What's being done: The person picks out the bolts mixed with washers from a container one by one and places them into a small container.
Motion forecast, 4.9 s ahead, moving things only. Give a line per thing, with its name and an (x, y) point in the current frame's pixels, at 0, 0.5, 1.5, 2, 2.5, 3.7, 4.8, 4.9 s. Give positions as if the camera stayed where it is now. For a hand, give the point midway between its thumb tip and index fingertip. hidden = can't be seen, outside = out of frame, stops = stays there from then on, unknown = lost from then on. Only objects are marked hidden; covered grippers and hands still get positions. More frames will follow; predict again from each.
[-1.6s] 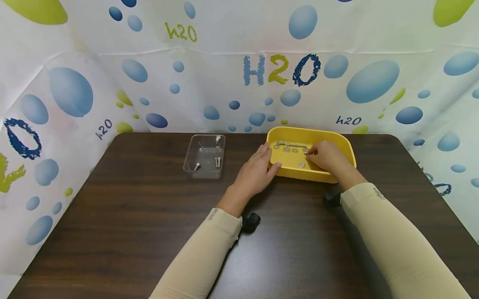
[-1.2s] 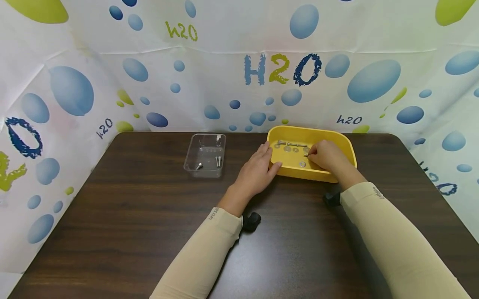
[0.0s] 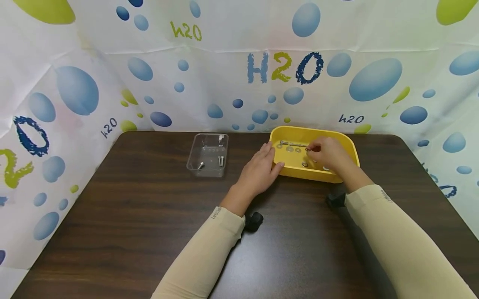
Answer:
silver bolt: (308, 149) (298, 146) (243, 146) (216, 155) (204, 163) hidden hidden hidden
left hand: (273, 155) (269, 154) (206, 153) (188, 155) unknown
right hand: (302, 153) (290, 149) (235, 149) (210, 159) (199, 164) (198, 167) (199, 159) (198, 157)

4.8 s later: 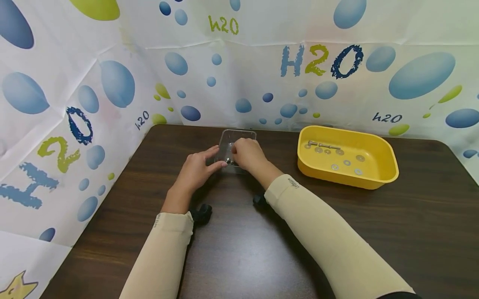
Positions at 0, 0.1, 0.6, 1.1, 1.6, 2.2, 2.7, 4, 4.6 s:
silver bolt: (313, 143) (313, 143) (313, 143) (313, 143) (313, 143) hidden hidden (325, 123) (299, 125)
left hand: (217, 156) (217, 155) (218, 155) (230, 148) (282, 150) (301, 150) (301, 149) (300, 149) (263, 146)
right hand: (227, 155) (226, 152) (244, 133) (302, 115) (308, 134) (309, 142) (309, 145) (318, 128) (291, 129)

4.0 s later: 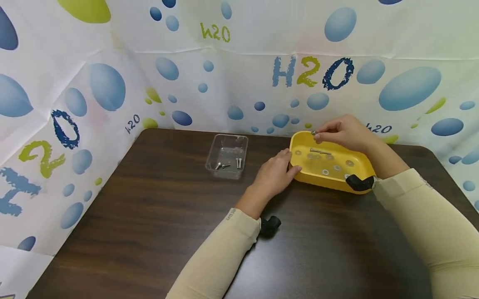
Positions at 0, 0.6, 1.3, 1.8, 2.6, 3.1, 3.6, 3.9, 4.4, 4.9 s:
silver bolt: (315, 133) (288, 135) (250, 134) (229, 144) (224, 150) (222, 154) (224, 157) (225, 159) (226, 161) (228, 163)
left hand: (290, 158) (252, 155) (210, 157) stops
right hand: (308, 137) (281, 138) (243, 138) (223, 147) (218, 153) (216, 156) (218, 159) (221, 161) (220, 159) (222, 153)

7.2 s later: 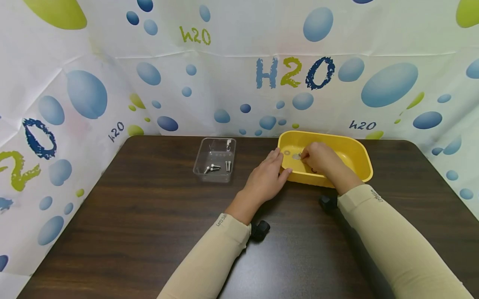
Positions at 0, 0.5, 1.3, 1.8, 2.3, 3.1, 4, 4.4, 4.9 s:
silver bolt: (302, 155) (302, 158) (299, 156) (299, 152) (296, 145) (255, 145) (213, 158) (210, 164) (208, 168)
right hand: (295, 160) (295, 162) (292, 158) (291, 155) (288, 147) (247, 149) (207, 160) (204, 165) (204, 168)

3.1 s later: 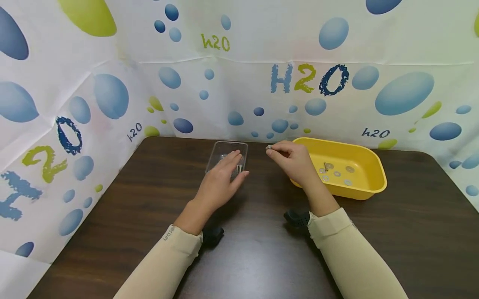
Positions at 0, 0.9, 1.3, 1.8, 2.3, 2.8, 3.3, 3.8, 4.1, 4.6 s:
silver bolt: (269, 148) (227, 160) (224, 165) (222, 169) (221, 170) (221, 171) (221, 171) (221, 170) (220, 170) hidden
left hand: (239, 164) (207, 165) stops
right hand: (261, 151) (221, 161) (218, 166) (218, 169) (217, 170) (217, 170) (217, 171) (217, 171) (217, 171) (230, 164)

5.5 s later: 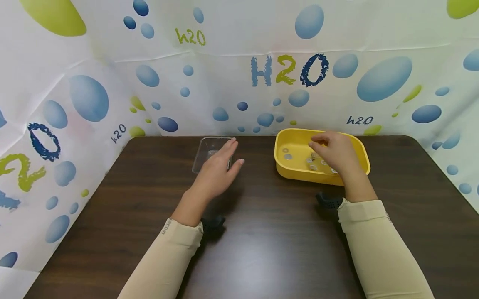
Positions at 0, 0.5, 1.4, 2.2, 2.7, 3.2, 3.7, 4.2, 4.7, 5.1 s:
silver bolt: (312, 156) (312, 156) (312, 156) hidden hidden (308, 158) (307, 159) (309, 155) (302, 143) (296, 138)
left hand: (236, 152) (279, 158) unknown
right hand: (304, 142) (305, 154) (304, 160) (304, 165) (305, 165) (302, 161) (302, 163) (302, 160) (294, 148) (287, 143)

